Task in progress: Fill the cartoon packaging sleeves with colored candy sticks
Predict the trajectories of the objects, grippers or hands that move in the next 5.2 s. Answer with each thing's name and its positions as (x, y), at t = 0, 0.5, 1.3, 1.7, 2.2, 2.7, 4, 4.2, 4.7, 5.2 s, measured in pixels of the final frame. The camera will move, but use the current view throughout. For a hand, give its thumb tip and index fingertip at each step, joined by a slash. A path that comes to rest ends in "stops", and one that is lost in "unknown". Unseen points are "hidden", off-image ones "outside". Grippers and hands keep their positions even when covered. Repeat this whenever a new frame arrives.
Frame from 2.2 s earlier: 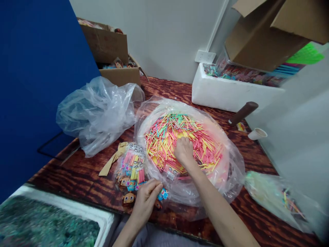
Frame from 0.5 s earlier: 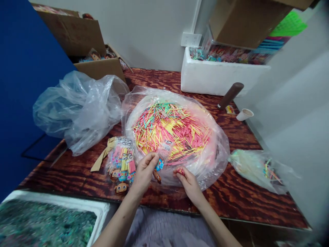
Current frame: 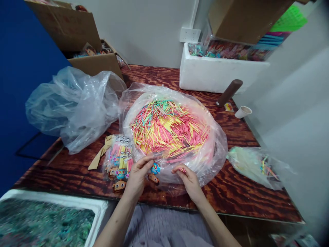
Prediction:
clear cartoon sleeve with blue label: (156, 169) (150, 170) (152, 172) (153, 176) (158, 180) (156, 182) (156, 186) stops
small bunch of pink candy sticks: (180, 169) (178, 169) (179, 170) (178, 166) (168, 153) (173, 148) (168, 148) (166, 148) (167, 155) (169, 159)
left hand: (153, 162)/(152, 158) (150, 160)/(150, 165) (151, 162)/(150, 162) (154, 165)/(156, 166) (159, 168)/(158, 171) (156, 169)/(158, 177) (155, 169)/(157, 177) (158, 169)/(159, 178) (156, 167)/(160, 174) (158, 168)/(161, 177)
right hand: (178, 170)/(174, 173) (176, 170)/(172, 172) (176, 170)/(172, 172) (176, 168)/(172, 169) (165, 151)/(165, 150) (172, 144)/(173, 142) (166, 144)/(165, 144) (166, 143)/(164, 143) (166, 151)/(164, 152) (166, 155)/(163, 156)

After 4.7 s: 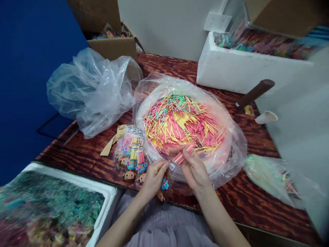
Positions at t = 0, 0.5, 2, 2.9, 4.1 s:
clear cartoon sleeve with blue label: (165, 184) (167, 184) (164, 179) (131, 172) (137, 158)
small bunch of pink candy sticks: (184, 154) (185, 158) hidden (131, 173) (139, 149)
left hand: (169, 163)/(171, 171) (171, 165)/(173, 174) (166, 159)/(171, 156) (133, 174)/(131, 173) (134, 144)/(120, 132)
right hand: (183, 149)/(181, 149) (182, 154)/(178, 154) (171, 166)/(166, 166) (141, 166)/(141, 148) (137, 164)/(145, 148)

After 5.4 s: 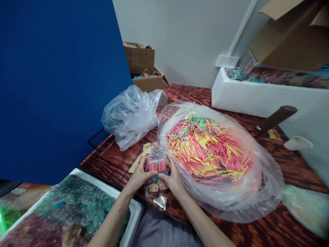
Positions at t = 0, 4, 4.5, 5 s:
large plastic bag of colored candy sticks: (215, 154) (215, 154) (201, 153) (205, 148)
left hand: (158, 171)/(154, 158) (165, 199)/(158, 185) unknown
right hand: (160, 174)/(165, 156) (243, 163)/(235, 157) (244, 117)/(239, 120) (225, 120)/(222, 121)

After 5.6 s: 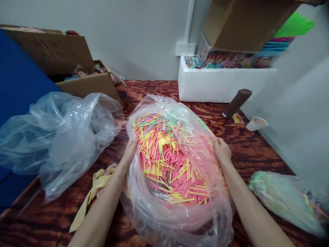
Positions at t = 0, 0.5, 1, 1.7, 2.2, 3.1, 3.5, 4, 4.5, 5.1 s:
large plastic bag of colored candy sticks: (176, 166) (178, 162) (178, 165) (179, 172) (179, 175) (182, 173) (179, 169) (180, 162) (181, 158) (183, 161)
right hand: (213, 136)/(212, 138) (217, 167)/(221, 160) (224, 173)/(230, 165) (206, 217)/(198, 217) (213, 244)/(205, 246) outside/(167, 242) (185, 246)/(182, 227) (205, 195)/(217, 181) (209, 179)/(217, 166) (223, 174)/(223, 160)

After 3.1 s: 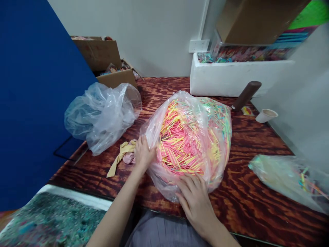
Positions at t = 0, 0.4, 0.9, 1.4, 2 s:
large plastic bag of colored candy sticks: (188, 143) (186, 142) (187, 139) (188, 136) (190, 138)
left hand: (154, 145)/(145, 134) (153, 134)/(147, 123) (150, 138)/(150, 137) (152, 139)/(153, 139) (155, 152)/(156, 151)
right hand: (181, 193)/(175, 183) (187, 190)/(185, 177) (206, 163)/(217, 154) (211, 153)/(219, 144) (224, 152)/(225, 141)

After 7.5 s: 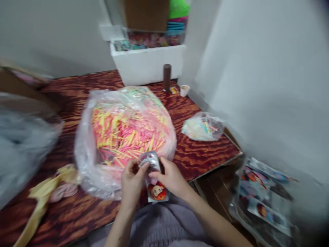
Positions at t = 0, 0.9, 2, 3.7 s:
stack of empty red-haired cartoon sleeves: (155, 177) (146, 180) (135, 192) (103, 198)
left hand: (148, 163)/(142, 162) (141, 168)/(139, 172) (135, 193)/(136, 182) (93, 199)/(102, 186)
right hand: (152, 174)/(153, 166) (146, 171)/(146, 163) (140, 182)/(141, 185) unknown

